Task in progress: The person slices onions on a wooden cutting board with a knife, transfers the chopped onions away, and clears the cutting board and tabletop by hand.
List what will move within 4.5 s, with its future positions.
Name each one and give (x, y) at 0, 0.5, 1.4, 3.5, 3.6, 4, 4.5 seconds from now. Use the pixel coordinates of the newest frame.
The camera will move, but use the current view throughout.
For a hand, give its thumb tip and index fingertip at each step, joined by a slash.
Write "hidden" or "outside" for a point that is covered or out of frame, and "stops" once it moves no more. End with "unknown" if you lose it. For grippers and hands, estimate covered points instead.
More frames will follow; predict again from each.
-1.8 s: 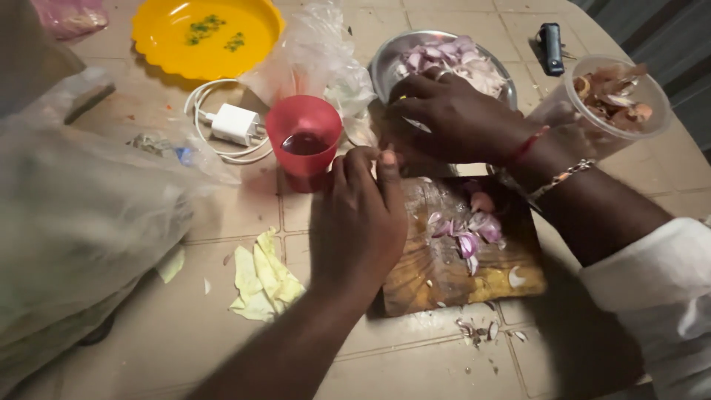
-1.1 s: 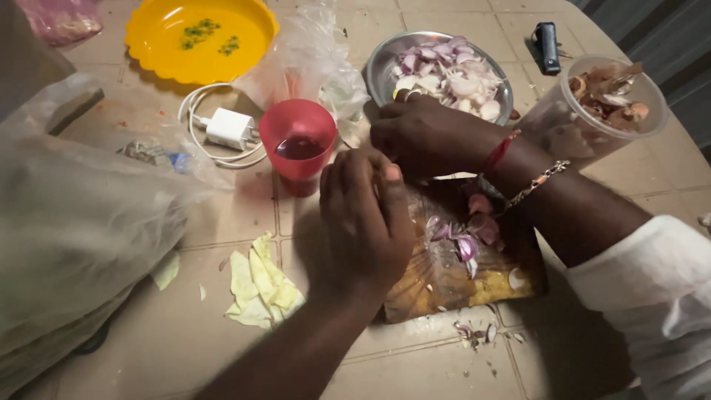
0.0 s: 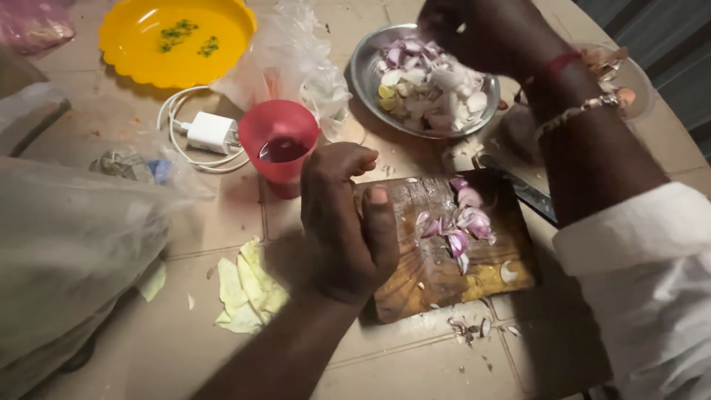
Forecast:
handful of red onion slices: (458, 222) (458, 222) (447, 239) (420, 68) (420, 68) hidden hidden
left hand: (378, 186)/(369, 156) (368, 183)/(356, 149) (391, 182)/(387, 152) (396, 176)/(386, 150) (397, 177)/(388, 151) (395, 176)/(389, 151) (396, 177)/(389, 158)
right hand: (425, 37)/(425, 30) (447, 64)/(426, 45) (448, 278)/(433, 205) unknown

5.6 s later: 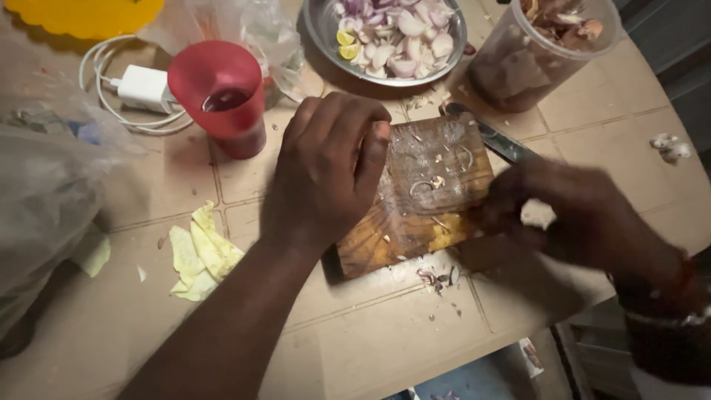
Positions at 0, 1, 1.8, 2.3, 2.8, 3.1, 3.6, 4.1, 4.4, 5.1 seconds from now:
left hand: (382, 127)/(376, 119) (376, 122)/(369, 103) (325, 94)/(333, 88) (326, 99)/(333, 91) (340, 103)/(346, 93) (347, 103)/(352, 98) (347, 103)/(350, 94) (350, 102)/(356, 92) (348, 105)/(353, 91) (382, 105)/(372, 99)
right hand: (493, 224)/(490, 207) (431, 200)/(414, 165) (387, 120)/(372, 112) (386, 41)/(382, 35) (424, 74)/(421, 45) (448, 245)/(439, 224) (452, 246)/(449, 222) (454, 102)/(450, 86) (437, 30)/(425, 9) (426, 53)/(418, 32)

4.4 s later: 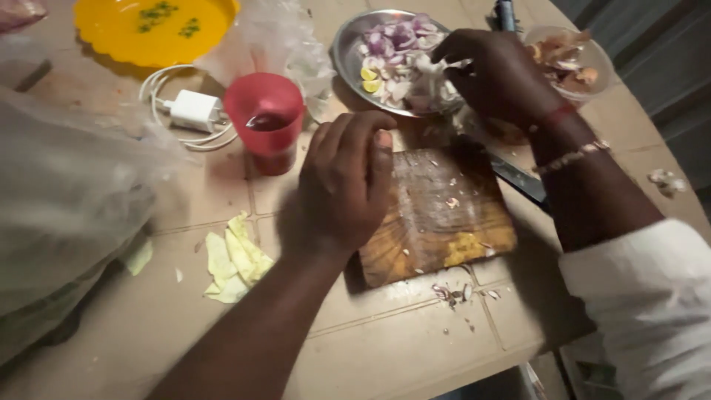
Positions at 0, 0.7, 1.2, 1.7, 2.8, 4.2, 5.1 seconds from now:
steel plate of sliced onions: (400, 62) (400, 62) (400, 62) (413, 52) outside (429, 3) (429, 3)
red plastic cup: (265, 120) (265, 120) (265, 120) (265, 120) (265, 120) (285, 93) outside
left hand: (382, 135)/(386, 123) (409, 135)/(400, 130) (411, 140)/(402, 133) (410, 142)/(402, 132) (409, 145)/(401, 141) (317, 110)/(248, 26) outside
right hand: (452, 73)/(442, 56) (444, 93)/(436, 76) (381, 65)/(372, 44) (415, 107)/(407, 93) (425, 38)/(436, 36) (438, 134)/(439, 121) (433, 142)/(437, 128)

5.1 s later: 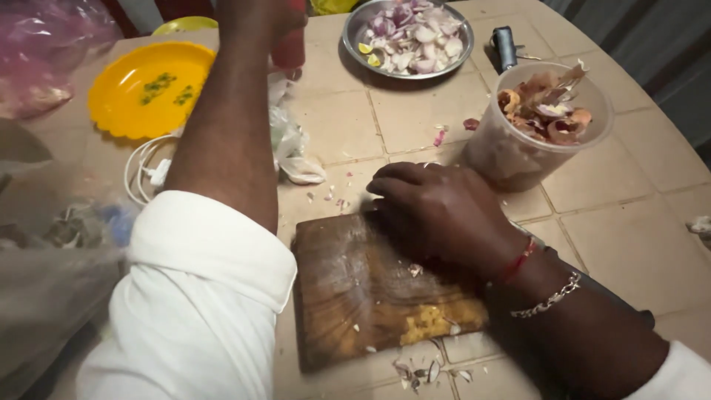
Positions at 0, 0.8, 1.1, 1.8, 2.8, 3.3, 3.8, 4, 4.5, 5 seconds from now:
red plastic cup: (289, 44) (292, 38) (288, 45) (277, 66) stops
clear plastic tub of onion peels: (538, 126) (538, 126) (538, 126) (538, 126) (538, 126) (538, 126) (538, 126) (523, 122) (566, 68) (546, 83)
clear plastic bag of carrots and green vegetables: (284, 128) (284, 128) (284, 128) (239, 151) (230, 183) (225, 185) (232, 166) (229, 165) (212, 176) (213, 175)
left hand: (296, 26)/(289, 31) (298, 15)/(277, 17) unknown
right hand: (371, 214)/(377, 197) (372, 211)/(376, 192) (392, 177)/(399, 170) (407, 167)/(410, 142) (400, 195)/(384, 215) (365, 253)/(354, 255) (517, 152)/(595, 44) (511, 142)/(576, 54) (565, 74)/(632, 12) (567, 53)/(604, 23)

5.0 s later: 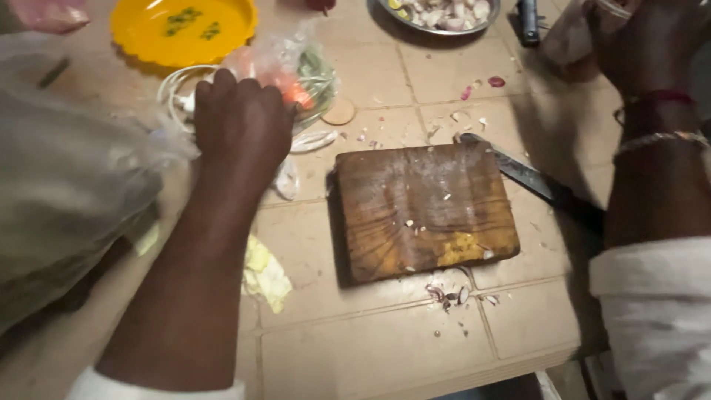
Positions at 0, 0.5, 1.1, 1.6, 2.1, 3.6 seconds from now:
wooden cutting board: (425, 210) (425, 210) (425, 210) (425, 210) (430, 170) (402, 135)
clear plastic tub of onion peels: (580, 36) (588, 53) stops
clear plastic bag of carrots and green vegetables: (283, 76) (283, 89) (273, 98) (278, 104) stops
left hand: (288, 109)/(269, 106) (289, 109)/(282, 102) (281, 119)/(268, 80) (354, 116)/(313, 119) (374, 131)/(333, 116) (323, 69)/(324, 77)
right hand: (598, 12)/outside (412, 180)/(389, 168) (452, 211)/(434, 196) (494, 136)/(500, 128) (502, 107)/(497, 106) (440, 226)/(415, 203)

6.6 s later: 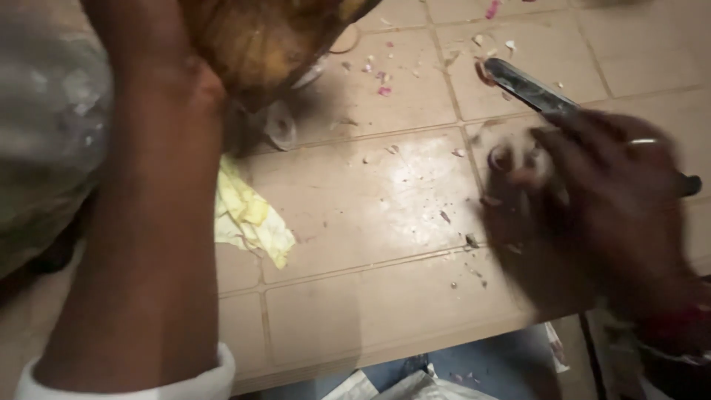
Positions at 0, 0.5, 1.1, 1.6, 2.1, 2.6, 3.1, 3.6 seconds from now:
wooden cutting board: hidden outside outside outside (412, 144) (430, 175) stops
small pile of onion scraps: (513, 167) (490, 111) (465, 52) (492, 37) (492, 37) (483, 36) (559, 6) hidden
right hand: (491, 200)/(489, 169) (422, 165)/(429, 105) (443, 82)/(474, 42) (530, 23)/outside outside (471, 52)/(466, 29) (525, 25)/(527, 7) outside

